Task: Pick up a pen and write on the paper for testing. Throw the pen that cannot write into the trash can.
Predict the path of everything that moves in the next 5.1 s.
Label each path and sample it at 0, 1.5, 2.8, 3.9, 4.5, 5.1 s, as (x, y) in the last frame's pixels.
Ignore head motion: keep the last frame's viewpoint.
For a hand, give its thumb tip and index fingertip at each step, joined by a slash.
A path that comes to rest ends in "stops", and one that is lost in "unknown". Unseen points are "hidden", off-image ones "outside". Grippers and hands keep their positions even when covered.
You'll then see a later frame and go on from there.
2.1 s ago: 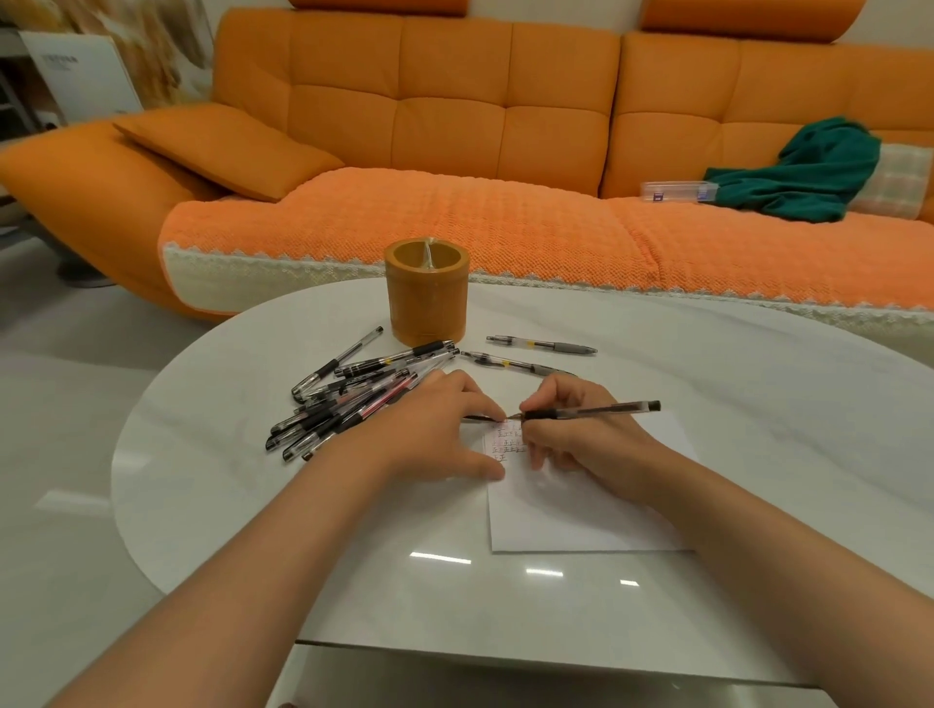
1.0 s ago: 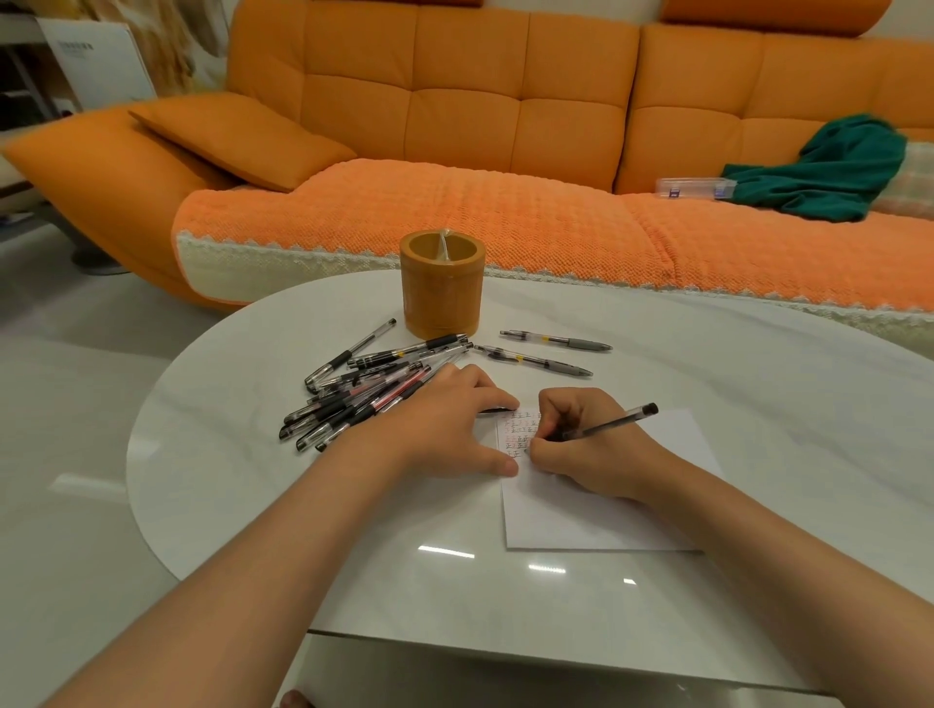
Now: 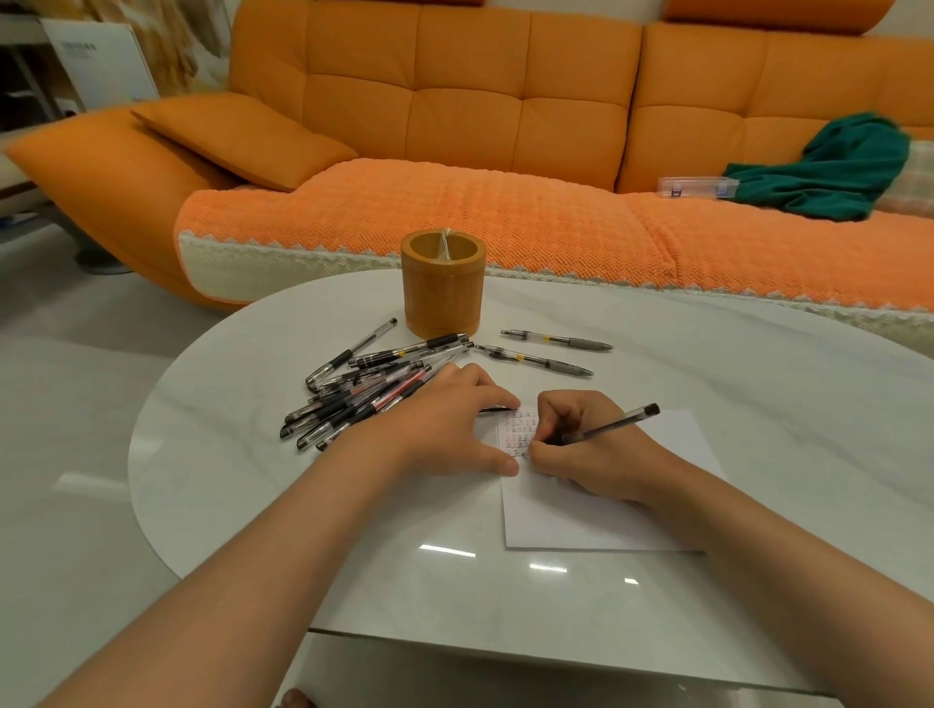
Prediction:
clear gel pen with dark ink and black grip: (601, 428) (593, 408) (563, 403) (694, 480) outside outside
clear pen cap with black clip: (496, 409) (501, 416) (519, 398) (635, 409) outside outside
left hand: (521, 460)/(526, 388) (488, 406)/(500, 399) (510, 401)/(520, 374) (630, 368)/(619, 382) outside outside
right hand: (533, 448)/(546, 449) (578, 382)/(551, 353) (560, 399)/(535, 393) (651, 444)/(625, 447) outside outside

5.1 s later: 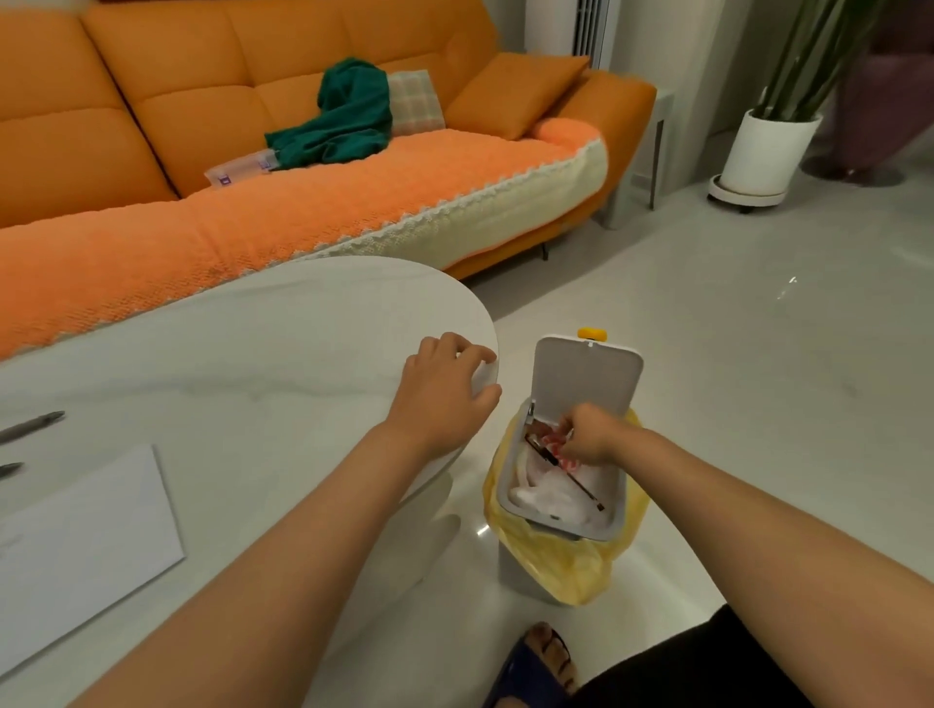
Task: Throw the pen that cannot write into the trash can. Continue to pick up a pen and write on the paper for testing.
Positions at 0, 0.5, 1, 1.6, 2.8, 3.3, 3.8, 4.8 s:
left hand: (496, 375)/(492, 348) (451, 373)/(451, 355) (32, 490)/(62, 482) outside outside outside outside outside
right hand: (563, 452)/(563, 451) (472, 369)/(475, 386) (73, 472)/(65, 481) outside outside outside outside outside

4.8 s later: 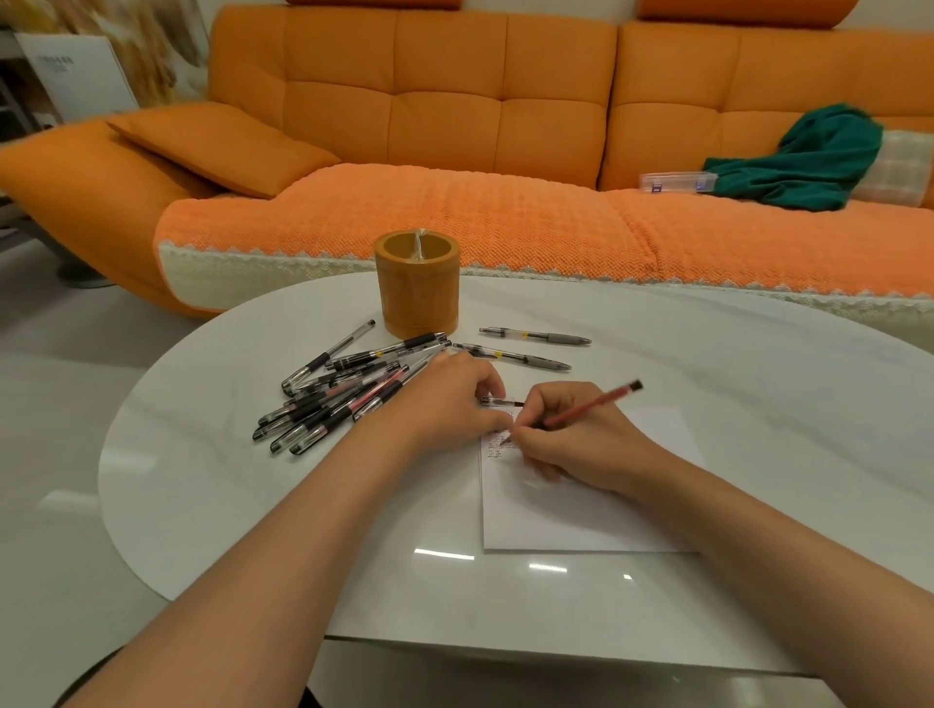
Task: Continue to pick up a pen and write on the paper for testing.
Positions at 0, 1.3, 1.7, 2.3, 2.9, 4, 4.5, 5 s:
red gel pen with black grip: (581, 409) (579, 425) (578, 423) (578, 425) (565, 409) (546, 400) (539, 398) (511, 369)
clear pen cap with black clip: (504, 401) (499, 404) (500, 405) (498, 405) (500, 402) (518, 404) (510, 404) (472, 369)
left hand: (515, 413)/(507, 390) (511, 432)/(503, 391) (511, 432)/(503, 392) (510, 433)/(504, 392) (500, 408)/(499, 392) (521, 388)/(515, 409) (516, 390)/(518, 403) (410, 379)/(410, 341)
right hand: (520, 434)/(522, 438) (514, 450)/(528, 450) (515, 449)/(531, 447) (515, 452)/(532, 451) (574, 370)/(531, 353) (507, 417)/(555, 425) (502, 411)/(543, 417) (511, 368)/(499, 351)

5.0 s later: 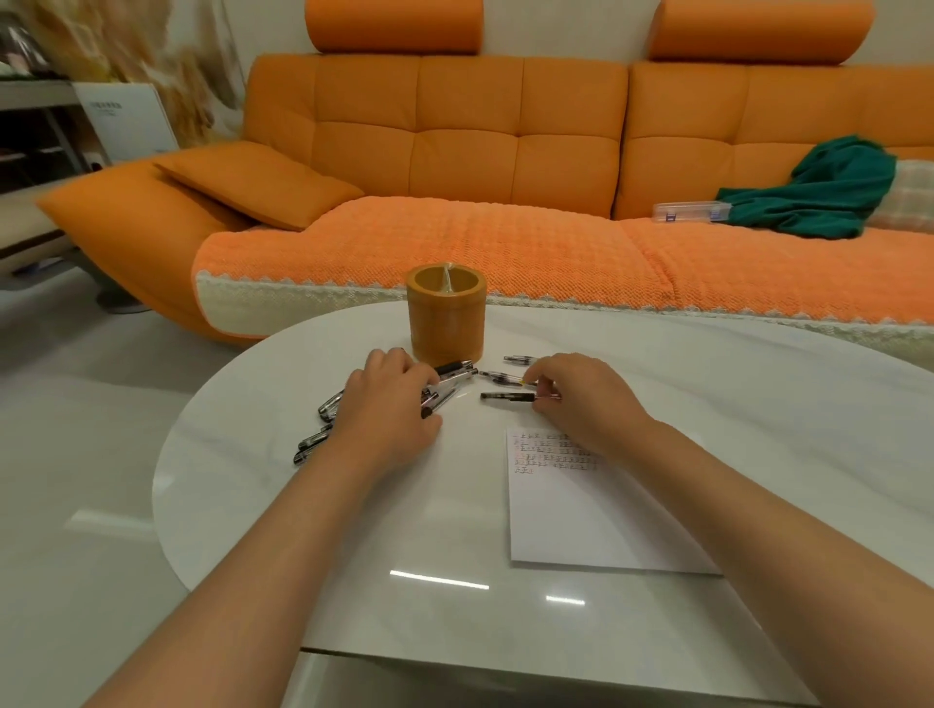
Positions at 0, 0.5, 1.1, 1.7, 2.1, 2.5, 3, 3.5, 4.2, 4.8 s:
red gel pen with black grip: (537, 397) (501, 376) hidden hidden hidden (541, 388) stops
clear pen cap with black clip: (498, 396) (484, 376) hidden hidden (493, 376) stops
black retractable pen with yellow mark: (442, 371) (442, 371) (394, 384) (402, 372) (502, 410) (579, 440) (571, 412) (631, 396) (607, 438) (601, 445)
left hand: (440, 406)/(440, 369) (420, 408)/(419, 376) (400, 414)/(392, 371) (384, 381)/(384, 350) (489, 409)/(493, 408) (529, 428)/(542, 413) (531, 433)/(532, 408) (538, 448)/(537, 421) (538, 456)/(534, 418) (535, 457)/(533, 420)
right hand: (537, 396)/(525, 379) (489, 365)/(482, 353) (428, 370)/(423, 373) (434, 366)/(427, 363) (491, 420)/(520, 424) (543, 446)/(600, 453) (547, 430)/(556, 412) (580, 367)/(554, 400) (544, 461)/(561, 462) (538, 466)/(558, 468)

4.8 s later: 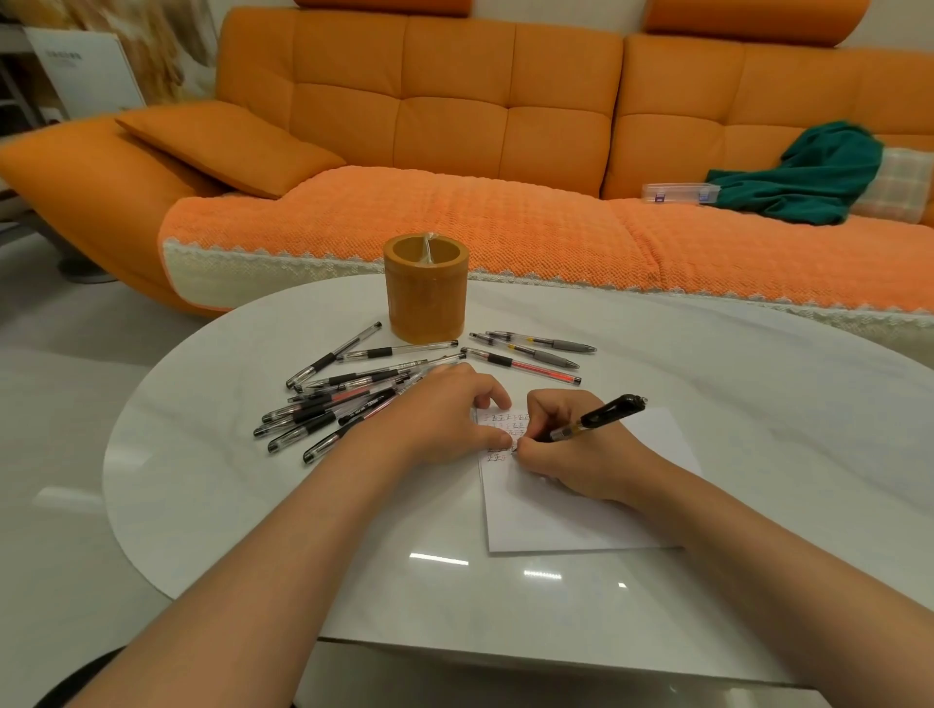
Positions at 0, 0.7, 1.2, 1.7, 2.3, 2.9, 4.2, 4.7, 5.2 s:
black retractable pen with yellow mark: (582, 423) (585, 424) (583, 423) (594, 407) (553, 383) (503, 373) hidden hidden (520, 366)
clear gel pen with black grip: hidden hidden hidden hidden hidden (425, 361) (452, 360) (522, 390) (546, 401)
clear pen cap with black clip: hidden hidden hidden hidden hidden hidden hidden (485, 380) (509, 388)
left hand: (515, 436)/(514, 398) (515, 435)/(512, 397) (516, 434)/(513, 397) (515, 435)/(514, 397) (433, 362)/(444, 363) (389, 352)/(392, 330) (413, 336)/(417, 327) (509, 387)/(509, 374) (521, 393)/(523, 384)
right hand: (517, 445)/(537, 447) (519, 447)/(538, 448) (516, 447)/(535, 452) (528, 434)/(544, 438) (549, 377)/(520, 356) (481, 368)/(513, 375) (458, 361)/(453, 353) (528, 399)/(511, 390) (520, 395)/(525, 409)

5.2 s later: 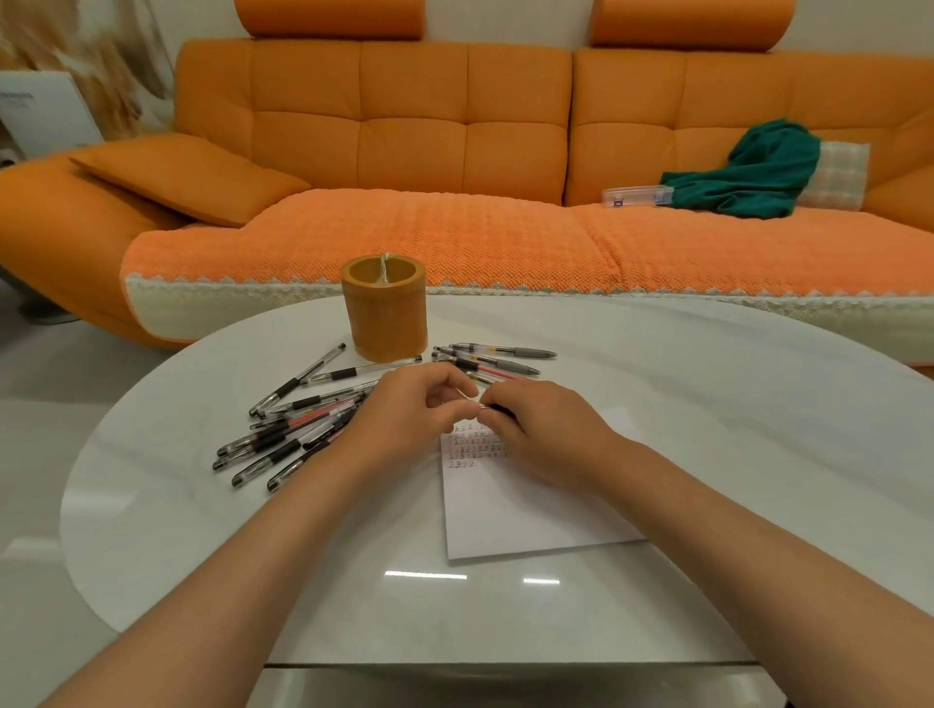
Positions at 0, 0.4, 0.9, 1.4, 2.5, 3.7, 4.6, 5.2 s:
clear gel pen with black grip: (502, 410) (510, 415) (537, 422) (542, 425) (540, 433) (541, 436) (543, 400) (525, 401)
clear pen cap with black clip: (467, 400) (462, 410) (467, 429) (461, 423) (457, 427) (458, 427) (462, 425) (456, 411)
left hand: (478, 405)/(479, 396) (473, 412)/(473, 409) (462, 425)/(468, 415) (460, 426)/(466, 411) (477, 445)/(470, 409) (476, 444)/(469, 409) (471, 427)/(469, 407) (445, 401)/(457, 400)
right hand: (478, 406)/(485, 419) (472, 409)/(479, 419) (526, 390)/(485, 385) (499, 446)/(490, 441) (483, 456)/(500, 455) (485, 459)/(498, 461) (526, 401)/(487, 386) (505, 407)/(488, 403)

